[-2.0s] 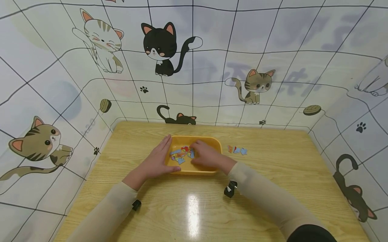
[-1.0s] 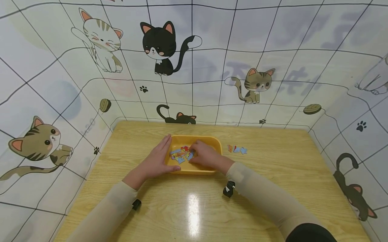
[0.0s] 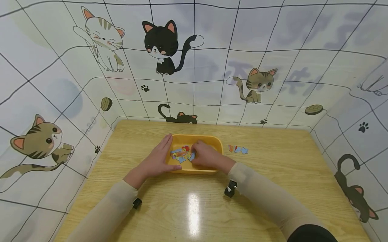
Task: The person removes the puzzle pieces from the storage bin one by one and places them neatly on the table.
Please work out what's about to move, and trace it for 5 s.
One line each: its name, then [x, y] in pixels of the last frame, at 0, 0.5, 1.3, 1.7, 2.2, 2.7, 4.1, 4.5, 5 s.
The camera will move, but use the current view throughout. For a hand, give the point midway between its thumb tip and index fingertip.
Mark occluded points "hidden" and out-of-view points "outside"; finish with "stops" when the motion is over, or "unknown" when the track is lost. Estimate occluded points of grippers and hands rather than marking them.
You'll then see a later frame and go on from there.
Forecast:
light blue and yellow puzzle piece: [192, 157] [194, 154] [208, 151] [215, 149] [227, 146] [239, 146] [254, 148] [254, 151] [254, 151]
right hand: [194, 158] [196, 155] [210, 152] [218, 150] [231, 148] [243, 147] [257, 150] stops

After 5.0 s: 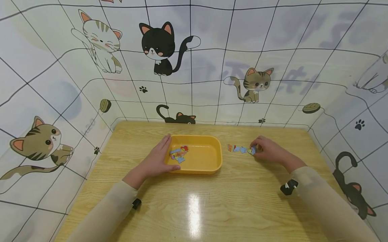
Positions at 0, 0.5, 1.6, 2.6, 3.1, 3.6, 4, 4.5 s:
right hand: [255, 152] [254, 151] [246, 143] [210, 148] [201, 149] [191, 150] [187, 152] [187, 152]

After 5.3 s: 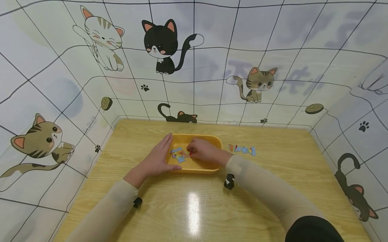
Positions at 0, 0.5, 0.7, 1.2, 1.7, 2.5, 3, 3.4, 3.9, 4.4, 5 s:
red puzzle piece: [190, 152] [193, 151] [193, 151] [198, 148] [207, 150] [232, 147] [246, 145] [256, 145] [262, 147] [262, 148] [261, 151]
right hand: [192, 155] [193, 153] [193, 152] [198, 149] [206, 152] [233, 148] [247, 145] [257, 145] [262, 147] [263, 148] [262, 150]

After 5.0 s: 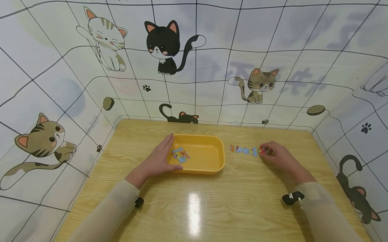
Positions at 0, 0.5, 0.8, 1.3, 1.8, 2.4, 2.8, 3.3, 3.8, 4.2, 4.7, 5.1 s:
right hand: [263, 151] [262, 152] [261, 152] [261, 153] [261, 152] [245, 145] [226, 144] [209, 149] [197, 153] [189, 155] stops

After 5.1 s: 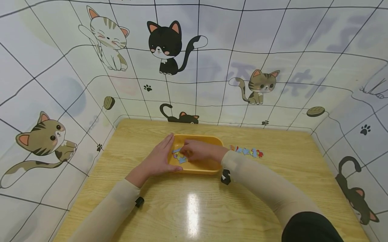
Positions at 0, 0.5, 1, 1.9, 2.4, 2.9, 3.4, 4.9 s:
orange-brown puzzle piece: [184, 154] [185, 154] [187, 156] [199, 152] [213, 149] [231, 147] [249, 146] [268, 153]
right hand: [187, 156] [188, 157] [190, 158] [199, 152] [212, 150] [232, 148] [249, 147] [270, 153]

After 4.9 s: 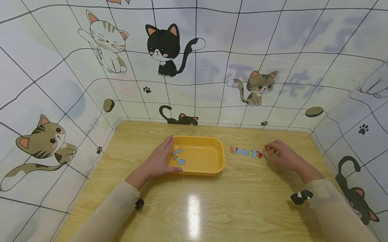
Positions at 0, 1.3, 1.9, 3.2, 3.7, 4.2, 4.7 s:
right hand: [269, 153] [267, 155] [266, 150] [206, 153] [192, 157] [183, 161] [182, 162]

